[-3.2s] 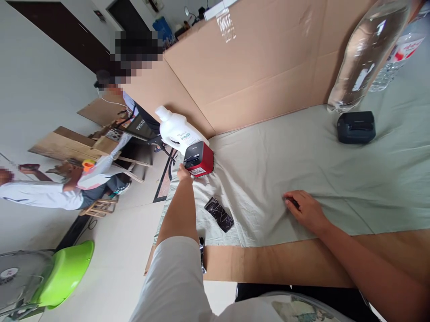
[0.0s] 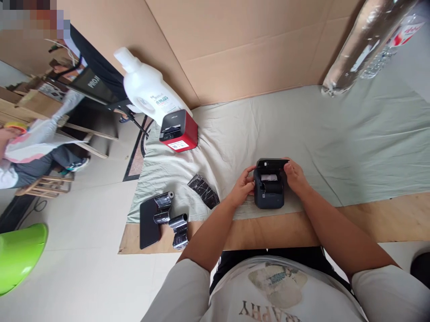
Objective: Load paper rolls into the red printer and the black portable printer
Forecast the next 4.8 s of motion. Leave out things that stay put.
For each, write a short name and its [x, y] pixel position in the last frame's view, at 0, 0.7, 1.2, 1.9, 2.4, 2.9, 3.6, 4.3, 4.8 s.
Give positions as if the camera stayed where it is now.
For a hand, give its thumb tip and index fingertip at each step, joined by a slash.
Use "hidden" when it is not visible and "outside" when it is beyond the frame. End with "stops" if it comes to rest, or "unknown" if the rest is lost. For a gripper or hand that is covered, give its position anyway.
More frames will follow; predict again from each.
black portable printer: [269, 186] [269, 189] [271, 191] [268, 191] [268, 191] [269, 191] [270, 193] [269, 193] [268, 196]
black paper roll: [179, 227] [179, 227] [179, 227] [179, 227] [179, 227] [181, 225] [269, 188] hidden hidden
white paper roll with black tail: [269, 179] [269, 179] [256, 185] [240, 193] [200, 220] stops
left hand: [257, 183]/[257, 167] [253, 178]/[252, 170] [263, 184]/[267, 179] [235, 197]/[240, 193] [193, 230]/[195, 217] [177, 226]/[183, 214] [267, 185]/[275, 179] [247, 179]/[244, 170] [260, 192]/[254, 175]
right hand: [285, 163]/[276, 167] [275, 162]/[275, 170] [278, 162]/[274, 169] [279, 163]/[277, 171] [278, 163]/[277, 171] [277, 162]/[277, 170] [279, 161]/[277, 170] [283, 158]/[277, 169] [270, 187]/[269, 176]

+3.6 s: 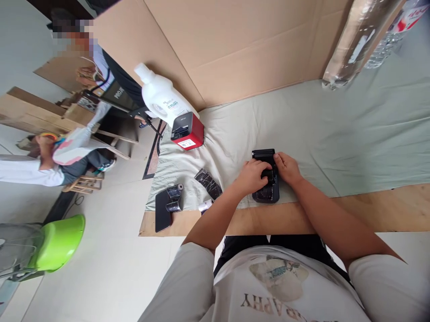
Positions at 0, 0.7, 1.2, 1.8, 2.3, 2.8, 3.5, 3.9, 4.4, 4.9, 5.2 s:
red printer with black lid: [187, 131] [187, 131] [187, 131] [187, 131] [187, 131] [187, 131] [187, 129] [205, 129] [268, 164] [265, 163] [262, 164]
black portable printer: [266, 182] [266, 183] [264, 186] [256, 181] [267, 151] [353, 96] [357, 97] stops
left hand: [264, 177]/[272, 170] [244, 170]/[243, 163] [257, 181]/[252, 167] [248, 177]/[243, 166] [247, 171]/[245, 165] [256, 177]/[258, 177] [196, 130]/[169, 124] [210, 134]/[180, 120] [276, 193]/[256, 172] [245, 176]/[234, 164] [246, 177]/[237, 157]
right hand: [275, 153]/[275, 163] [278, 150]/[274, 162] [266, 177]/[267, 168] [265, 170]/[259, 161] [277, 149]/[274, 145] [363, 97]/[372, 96] [269, 171]/[264, 166] [265, 153]/[265, 143] [287, 137]/[274, 148] [283, 150]/[276, 145] [265, 188]/[271, 181]

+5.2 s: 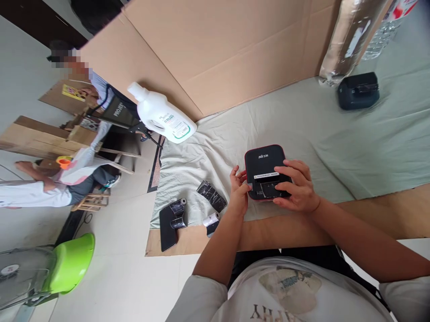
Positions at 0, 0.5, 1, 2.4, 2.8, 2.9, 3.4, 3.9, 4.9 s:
black paper roll with long tail: [212, 196] [212, 196] [212, 196] [214, 194] [250, 217] [267, 183] [271, 178] [271, 181] hidden
black paper roll: hidden [267, 171] [268, 170] hidden hidden [193, 205] stops
left hand: [250, 188]/[238, 167] [247, 175]/[242, 166] [267, 172]/[271, 167] [213, 188]/[212, 179] [246, 225]/[254, 204] [267, 188]/[272, 176] [272, 171]/[272, 165] [253, 162]/[251, 144] [253, 191]/[254, 177]
right hand: [272, 200]/[278, 191] [301, 172]/[290, 160] [297, 156]/[289, 157] [293, 155]/[289, 157] [292, 154]/[287, 157] [293, 155]/[287, 157] [293, 154]/[288, 156] [293, 154]/[288, 156] [280, 187]/[276, 172]

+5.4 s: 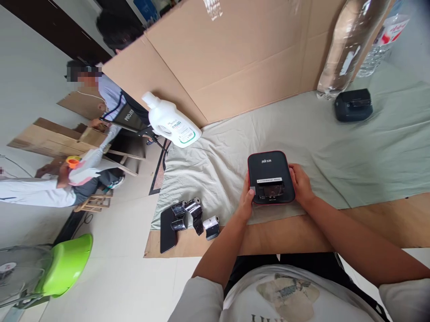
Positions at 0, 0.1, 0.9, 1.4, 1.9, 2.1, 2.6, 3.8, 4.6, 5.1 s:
red printer with black lid: [270, 178] [270, 179] [191, 147] stops
black portable printer: [353, 106] [353, 106] [353, 106] [353, 106] [355, 101] [349, 104] [350, 105] [265, 176] [269, 177] [274, 186]
right hand: [288, 167]/[281, 168] [287, 169]/[280, 169] [272, 180]/[271, 175] [276, 182]/[274, 181] [321, 121]/[333, 106] [336, 119]/[355, 100] [330, 119]/[355, 105] [265, 177]/[269, 154] [274, 169]/[270, 156] [275, 161]/[277, 168]

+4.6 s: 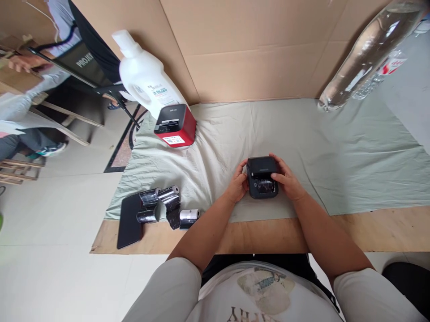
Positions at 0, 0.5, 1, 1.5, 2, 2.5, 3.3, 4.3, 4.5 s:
black portable printer: [263, 177] [267, 186] [267, 186] [264, 191] [264, 193] [263, 191] [262, 191] [268, 190] [268, 191]
black paper roll: hidden [267, 188] [267, 192] [261, 184] [268, 174] [197, 205] stops
black paper roll: [169, 196] [169, 196] [169, 196] [169, 196] [169, 196] [169, 196] [158, 185] [266, 185] [266, 187]
left hand: [250, 172]/[249, 160] [251, 173]/[254, 169] [276, 207]/[271, 187] [262, 181]/[264, 183] [267, 167]/[267, 167] [201, 204]/[200, 205] [166, 190]/[166, 178] [263, 185]/[265, 179] [256, 178]/[255, 176]
right hand: [273, 171]/[268, 155] [274, 162]/[272, 169] [269, 165]/[268, 169] [268, 166]/[268, 171] [267, 165]/[265, 168] [266, 165]/[266, 169] [266, 166]/[265, 168] [265, 167]/[263, 167] [273, 163]/[264, 167]

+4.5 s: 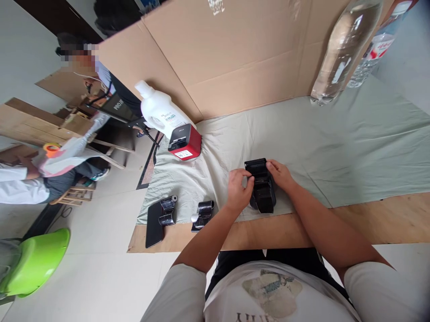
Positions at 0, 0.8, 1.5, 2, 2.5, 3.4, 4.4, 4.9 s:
red printer with black lid: [185, 143] [185, 143] [185, 143] [185, 143] [185, 143] [189, 143] [263, 178] [262, 174]
black portable printer: [261, 187] [259, 193] [247, 180] [303, 129] [334, 114] stops
left hand: [251, 177]/[251, 175] [256, 191]/[250, 177] [241, 178]/[233, 172] [252, 182]/[249, 178] [265, 203]/[267, 194] [195, 142]/[174, 135] [273, 205]/[250, 179] [245, 187]/[242, 165]
right hand: [267, 162]/[261, 167] [261, 189]/[259, 178] [256, 180]/[252, 170] [312, 125]/[308, 127] [303, 150]/[312, 139] [296, 199]/[292, 183] unknown

